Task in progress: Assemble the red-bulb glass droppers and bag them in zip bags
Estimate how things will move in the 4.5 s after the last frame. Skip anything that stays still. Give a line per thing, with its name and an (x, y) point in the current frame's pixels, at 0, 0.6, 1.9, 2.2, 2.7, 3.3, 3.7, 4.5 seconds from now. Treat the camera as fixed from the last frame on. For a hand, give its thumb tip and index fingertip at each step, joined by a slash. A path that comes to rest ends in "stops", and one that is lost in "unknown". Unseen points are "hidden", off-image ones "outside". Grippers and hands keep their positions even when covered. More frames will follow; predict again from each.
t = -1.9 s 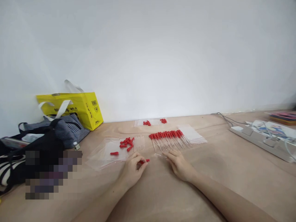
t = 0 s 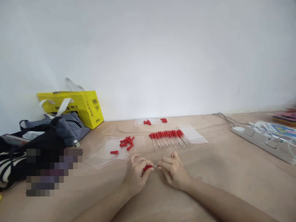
red rubber bulb: (114, 152) (114, 152) (116, 148) (128, 148) (136, 152) (145, 164) (145, 159) (145, 160)
glass dropper tube: hidden hidden hidden (142, 144) (148, 137) (160, 160) (160, 158) (155, 160)
left hand: (152, 167)/(153, 169) (151, 163)/(152, 166) (122, 149)/(121, 150) (132, 150)/(131, 146) (139, 153)/(137, 150) (146, 166)/(148, 165) (147, 161)/(147, 162) (150, 160)/(152, 161)
right hand: (162, 166)/(157, 168) (158, 164)/(155, 166) (145, 143)/(146, 142) (144, 142)/(145, 143) (151, 142)/(151, 144) (168, 160)/(165, 161) (164, 158)/(166, 159) (161, 161)/(159, 165)

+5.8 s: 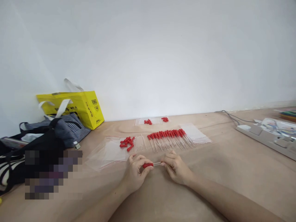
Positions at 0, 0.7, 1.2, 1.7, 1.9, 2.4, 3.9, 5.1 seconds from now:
red rubber bulb: (148, 165) (145, 150) (153, 142) hidden hidden hidden hidden hidden
glass dropper tube: (158, 163) (154, 155) hidden hidden hidden hidden hidden hidden
red rubber bulb: hidden hidden (128, 148) (130, 153) (136, 159) (141, 161) (145, 161) (150, 169)
glass dropper tube: hidden hidden hidden (143, 144) (143, 145) (157, 151) (155, 161) (157, 166)
left hand: (152, 166)/(153, 167) (140, 153)/(139, 144) (128, 150)/(128, 148) (128, 156)/(130, 154) (132, 162)/(134, 160) (142, 163)/(144, 159) (149, 161)/(151, 162) (154, 169)/(156, 170)
right hand: (162, 163)/(160, 168) (160, 159)/(157, 158) (154, 145)/(153, 144) (147, 142)/(148, 141) (147, 142)/(148, 141) (160, 151)/(159, 152) (161, 164)/(160, 168) (162, 165)/(158, 170)

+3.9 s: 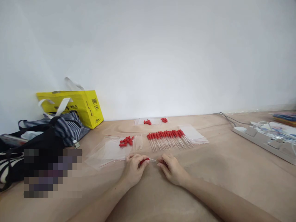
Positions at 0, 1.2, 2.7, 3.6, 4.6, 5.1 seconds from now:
red rubber bulb: (145, 160) (149, 167) (148, 143) hidden hidden (145, 138)
glass dropper tube: (154, 160) (157, 165) (154, 149) hidden hidden (148, 146)
red rubber bulb: hidden hidden hidden (122, 146) (128, 150) (135, 154)
glass dropper tube: hidden hidden hidden hidden (138, 138) (146, 125)
left hand: (148, 160)/(150, 161) (153, 167)/(155, 169) (126, 149)/(126, 146) (121, 147)/(124, 146) (125, 153)/(130, 151) (133, 156)/(137, 155)
right hand: (161, 164)/(159, 167) (161, 164)/(157, 169) (155, 149)/(153, 148) (142, 141)/(143, 142) (139, 133)/(141, 132) (147, 126)/(147, 127)

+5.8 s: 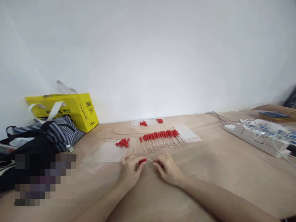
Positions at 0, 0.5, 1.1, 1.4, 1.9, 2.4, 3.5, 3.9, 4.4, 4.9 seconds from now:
red rubber bulb: (142, 161) (144, 165) (144, 165) (142, 166) (150, 147) hidden hidden hidden hidden hidden
red rubber bulb: hidden hidden hidden hidden hidden hidden hidden (131, 153) (144, 161) (144, 163)
glass dropper tube: hidden hidden hidden hidden hidden hidden (151, 151) (162, 152) (159, 152) (154, 162)
clear zip bag: (111, 152) (111, 152) (111, 152) (111, 152) (115, 153) (118, 153) (123, 167) (124, 167) (117, 167) (117, 167)
left hand: (145, 162)/(147, 161) (145, 165)/(147, 168) (147, 166)/(148, 168) (144, 166)/(145, 169) (122, 153)/(123, 146) (123, 141)/(124, 138) (127, 153)/(131, 150) (132, 154)/(135, 154) (144, 162)/(146, 160) (145, 165)/(147, 159)
right hand: (156, 163)/(155, 167) (156, 163)/(153, 166) (154, 164)/(150, 167) (155, 163)/(152, 166) (150, 149)/(148, 147) (142, 146)/(143, 147) (154, 155)/(155, 155) (168, 155)/(163, 153) (166, 157)/(160, 157) (161, 163)/(157, 165)

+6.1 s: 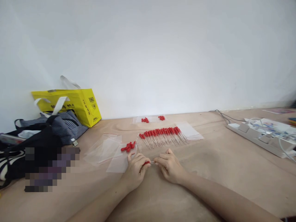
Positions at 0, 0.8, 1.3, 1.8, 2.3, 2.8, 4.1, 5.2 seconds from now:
red rubber bulb: (147, 163) (144, 138) hidden hidden hidden hidden hidden hidden
red rubber bulb: hidden hidden (124, 149) (125, 149) (144, 153) (142, 155) (142, 148) hidden
glass dropper tube: hidden hidden (134, 154) (147, 151) (153, 152) (151, 156) (151, 151) hidden
left hand: (149, 164)/(150, 166) (138, 156)/(131, 157) (128, 149)/(128, 146) (131, 146)/(130, 146) (143, 156)/(147, 153) (144, 154)/(146, 156) (139, 151)/(140, 146) (127, 150)/(127, 147)
right hand: (159, 164)/(153, 165) (148, 142)/(147, 141) (133, 155)/(139, 155) (154, 154)/(153, 154) (162, 157)/(152, 153) (157, 160)/(149, 157) (157, 153)/(153, 154) (139, 149)/(142, 148)

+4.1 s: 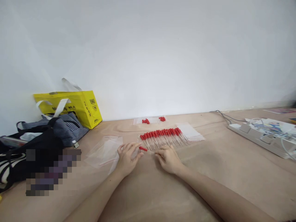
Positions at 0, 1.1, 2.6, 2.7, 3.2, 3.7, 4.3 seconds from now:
red rubber bulb: hidden (125, 150) (146, 158) (146, 157) (145, 159) (146, 162) (146, 164)
glass dropper tube: hidden (139, 148) (157, 154) (155, 156) (154, 159) (154, 162) (153, 163)
left hand: (140, 152)/(141, 147) (129, 151)/(129, 148) (148, 159)/(149, 159) (148, 158)/(149, 159) (148, 159)/(150, 160) (150, 162)/(151, 166) (150, 163)/(150, 167)
right hand: (158, 154)/(155, 155) (140, 150)/(143, 149) (162, 155)/(162, 158) (160, 155)/(161, 159) (159, 160)/(159, 165) (158, 161)/(158, 165) (156, 161)/(156, 167)

